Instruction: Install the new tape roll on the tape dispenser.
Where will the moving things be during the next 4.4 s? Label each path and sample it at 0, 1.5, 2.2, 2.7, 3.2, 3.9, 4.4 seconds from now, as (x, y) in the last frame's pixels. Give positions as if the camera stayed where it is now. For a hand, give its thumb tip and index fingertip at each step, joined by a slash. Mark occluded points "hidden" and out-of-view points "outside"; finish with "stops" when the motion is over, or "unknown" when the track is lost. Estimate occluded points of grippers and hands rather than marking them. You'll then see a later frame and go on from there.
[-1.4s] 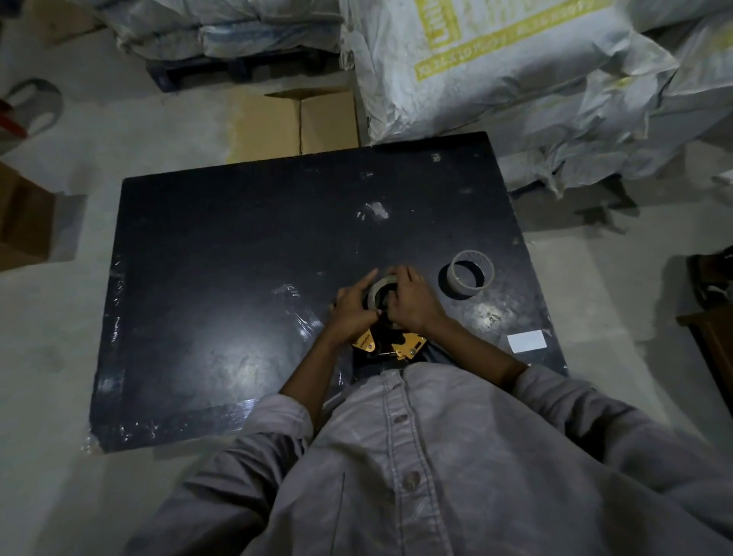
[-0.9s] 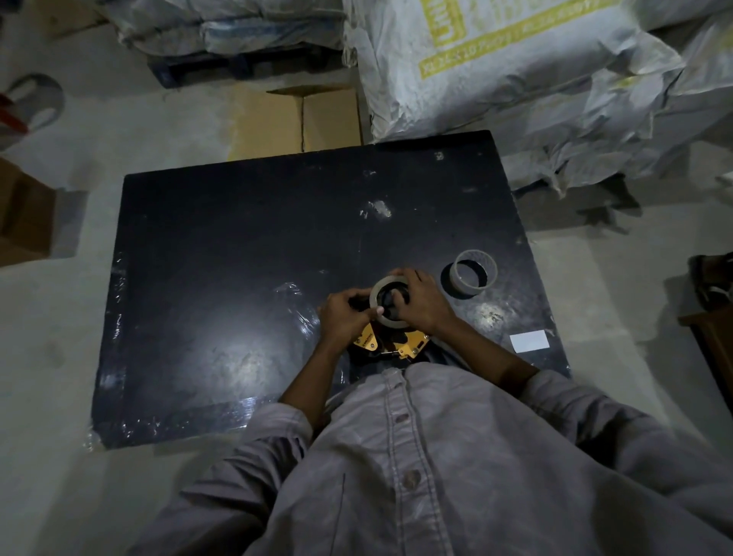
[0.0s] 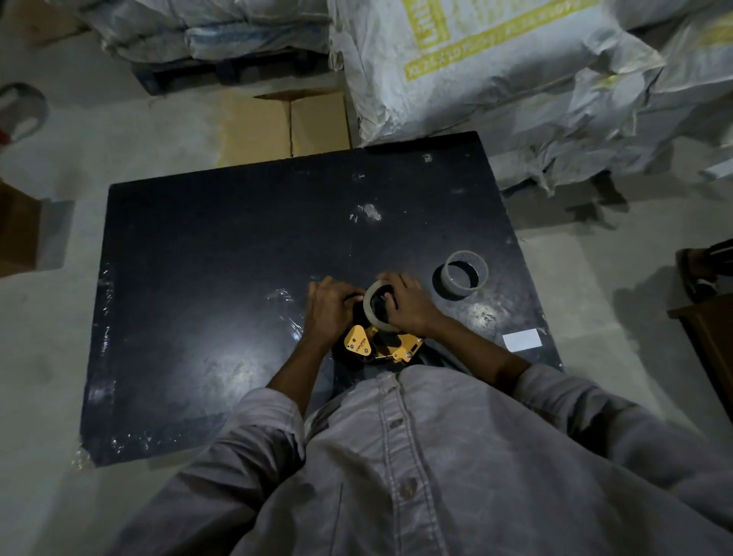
clear tape roll: (384, 305) (384, 306) (383, 306) (383, 305) (387, 307) (393, 309) (405, 308)
yellow and black tape dispenser: (381, 342) (382, 343) (383, 345) (383, 345) (387, 346) (394, 345) (414, 348)
left hand: (357, 292)/(360, 289) (359, 310)/(364, 296) (357, 296)/(361, 293) (364, 323)/(367, 297) (363, 307)/(366, 301) (363, 310)/(369, 306) (382, 304)/(384, 298)
right hand: (388, 296)/(384, 279) (386, 293)/(381, 280) (388, 296)/(382, 281) (371, 332)/(377, 275) (384, 336)/(378, 281) (392, 336)/(379, 284) (405, 333)/(396, 280)

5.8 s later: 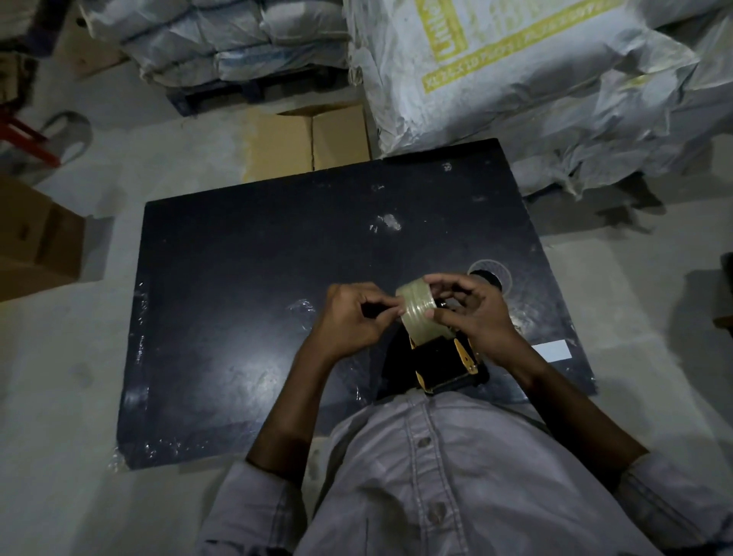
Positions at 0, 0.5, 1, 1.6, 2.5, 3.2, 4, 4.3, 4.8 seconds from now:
clear tape roll: (421, 311) (421, 320) (417, 322) (407, 330) (418, 310) (409, 318) stops
yellow and black tape dispenser: (441, 355) (444, 364) (440, 366) (434, 365) (388, 283) (387, 299) (385, 293) stops
left hand: (398, 304)/(398, 296) (399, 316)/(396, 309) (406, 315)/(403, 301) (403, 309)/(399, 301) (405, 313)/(401, 313) (403, 334)/(400, 332) (403, 325)/(399, 327) (402, 325)/(399, 330) (402, 324)/(406, 330)
right hand: (425, 309)/(427, 275) (425, 318)/(426, 289) (419, 319)/(422, 290) (414, 322)/(414, 295) (431, 301)/(432, 286) (414, 340)/(410, 306) (421, 322)/(428, 311) (416, 328)/(427, 318) (422, 314)/(418, 315)

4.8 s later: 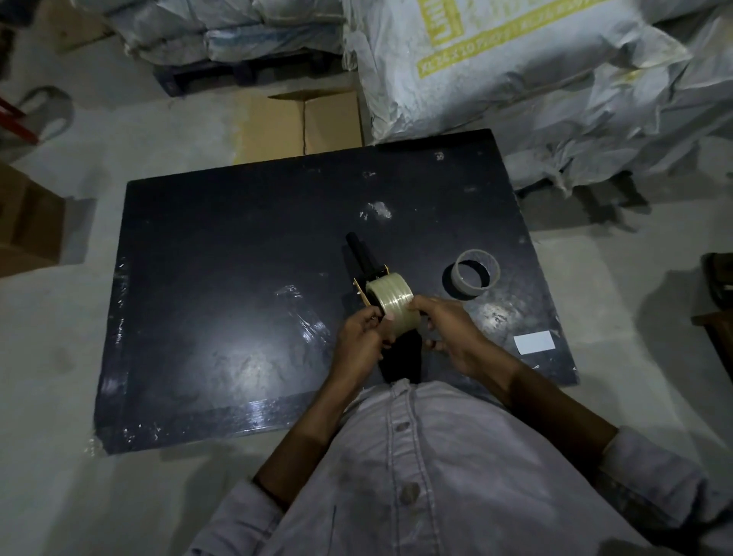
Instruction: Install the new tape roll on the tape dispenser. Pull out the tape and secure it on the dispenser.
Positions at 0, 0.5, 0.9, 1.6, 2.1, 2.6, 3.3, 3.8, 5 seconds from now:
clear tape roll: (393, 302) (394, 303) (395, 303) (384, 286) (336, 224) (346, 229) (367, 235) (365, 260) (383, 282)
yellow and black tape dispenser: (372, 280) (372, 280) (374, 281) (394, 323) (378, 268) (366, 286) (391, 283) (389, 215) (381, 236)
left hand: (389, 311)/(393, 317) (387, 307)/(391, 322) (390, 314)/(393, 327) (367, 274)/(377, 291) (295, 200)/(307, 211) (310, 194)/(333, 211) (377, 220)/(384, 190) (358, 244)/(370, 219) (358, 274)/(367, 258)
right hand: (410, 301)/(405, 302) (409, 297)/(405, 309) (411, 304)/(406, 312) (410, 269)/(405, 267) (406, 325)/(390, 205) (359, 229)/(373, 193) (389, 229)/(374, 217) (380, 257)/(375, 246) (386, 289)/(375, 267)

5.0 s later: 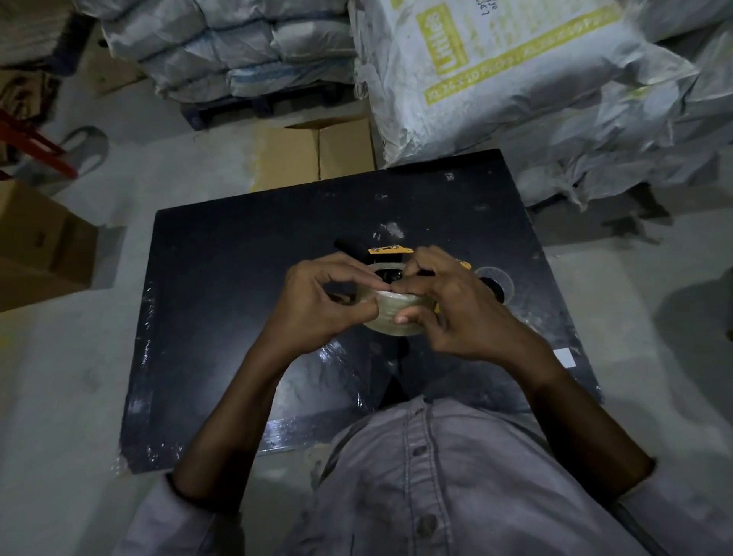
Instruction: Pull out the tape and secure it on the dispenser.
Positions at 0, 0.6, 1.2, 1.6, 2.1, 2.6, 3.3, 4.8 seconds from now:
clear tape roll: (395, 302) (400, 312) (399, 311) (403, 227) (390, 141) (301, 104) (279, 141) (205, 126)
yellow and black tape dispenser: (392, 257) (390, 269) (408, 320) (394, 251) (404, 219) (307, 206) (276, 231) (197, 238)
left hand: (371, 295)/(379, 278) (385, 309)/(384, 293) (387, 306)/(391, 312) (378, 236)/(384, 234) (425, 158)/(385, 145) (302, 119)/(290, 101) (306, 177)/(284, 159) (239, 189)/(217, 157)
right hand: (398, 309)/(387, 288) (404, 316)/(394, 305) (413, 289)/(441, 274) (426, 238)/(416, 232) (437, 124)/(415, 132) (307, 114)/(326, 98) (281, 170)/(290, 150) (206, 192)/(213, 130)

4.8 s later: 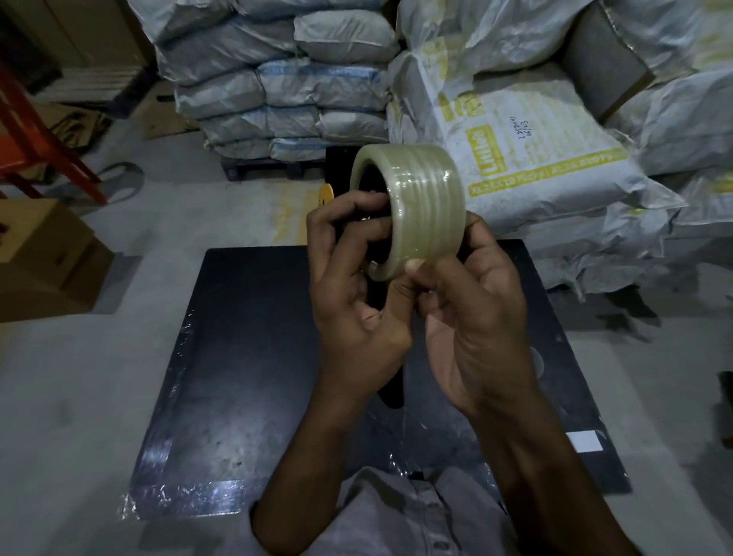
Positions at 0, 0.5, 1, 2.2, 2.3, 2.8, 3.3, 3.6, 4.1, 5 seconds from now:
clear tape roll: (408, 210) (402, 216) (403, 220) (403, 227) (415, 236) (399, 239) (403, 241) (406, 237) (400, 236) (399, 236)
yellow and black tape dispenser: (376, 287) (374, 292) (374, 298) (375, 302) (381, 307) (367, 311) (383, 314) (380, 311) (371, 311) (371, 313)
left hand: (406, 254)/(400, 230) (412, 261)/(397, 238) (413, 263)/(400, 243) (422, 268)/(405, 254) (426, 281)/(414, 263) (413, 282)/(396, 264) (422, 270)/(398, 258) (420, 268)/(399, 253) (413, 269)/(392, 253) (411, 268)/(400, 259)
right hand: (412, 256)/(417, 214) (420, 251)/(417, 217) (414, 265)/(415, 226) (427, 230)/(419, 231) (437, 229)/(429, 240) (439, 256)/(430, 244) (453, 261)/(447, 244) (470, 275)/(441, 253) (453, 267)/(444, 255) (418, 279)/(425, 223)

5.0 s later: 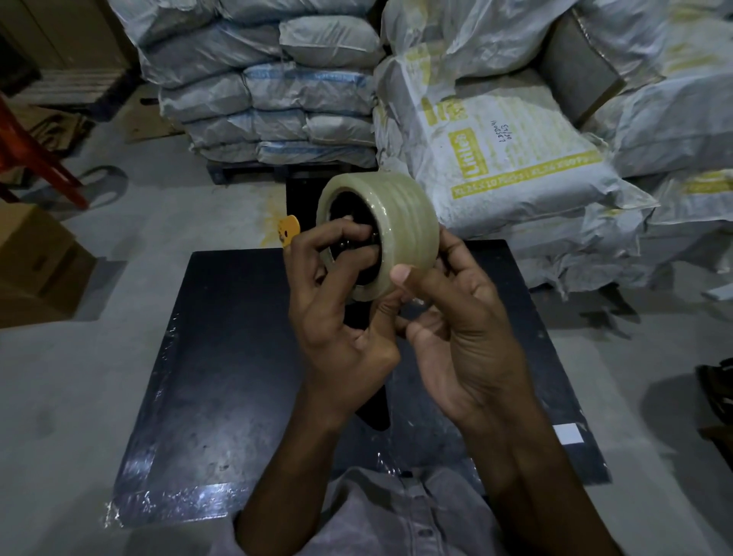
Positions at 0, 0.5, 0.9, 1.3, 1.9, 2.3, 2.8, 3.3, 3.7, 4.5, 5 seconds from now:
clear tape roll: (378, 234) (392, 233) (382, 234) (352, 246) (336, 245) (321, 245) (323, 246) (348, 241) (356, 239) (380, 254) (383, 261)
yellow and black tape dispenser: (352, 310) (363, 311) (356, 309) (333, 309) (302, 313) (282, 318) (286, 319) (342, 321) (345, 318) stops
left hand: (390, 266)/(380, 256) (397, 271)/(387, 255) (399, 273)/(379, 256) (380, 266)/(364, 255) (373, 266)/(361, 257) (363, 258)/(352, 254) (359, 262)/(353, 257) (383, 270)/(360, 264) (397, 272)/(366, 261) (394, 283)/(384, 265) (402, 292)/(390, 274)
right hand: (396, 274)/(403, 221) (405, 282)/(416, 212) (390, 286)/(430, 211) (395, 273)/(399, 263) (395, 269)/(400, 258) (393, 268)/(393, 258) (397, 271)/(397, 268) (406, 254)/(413, 239) (404, 254)/(407, 239) (435, 276)/(436, 261) (439, 285)/(439, 273)

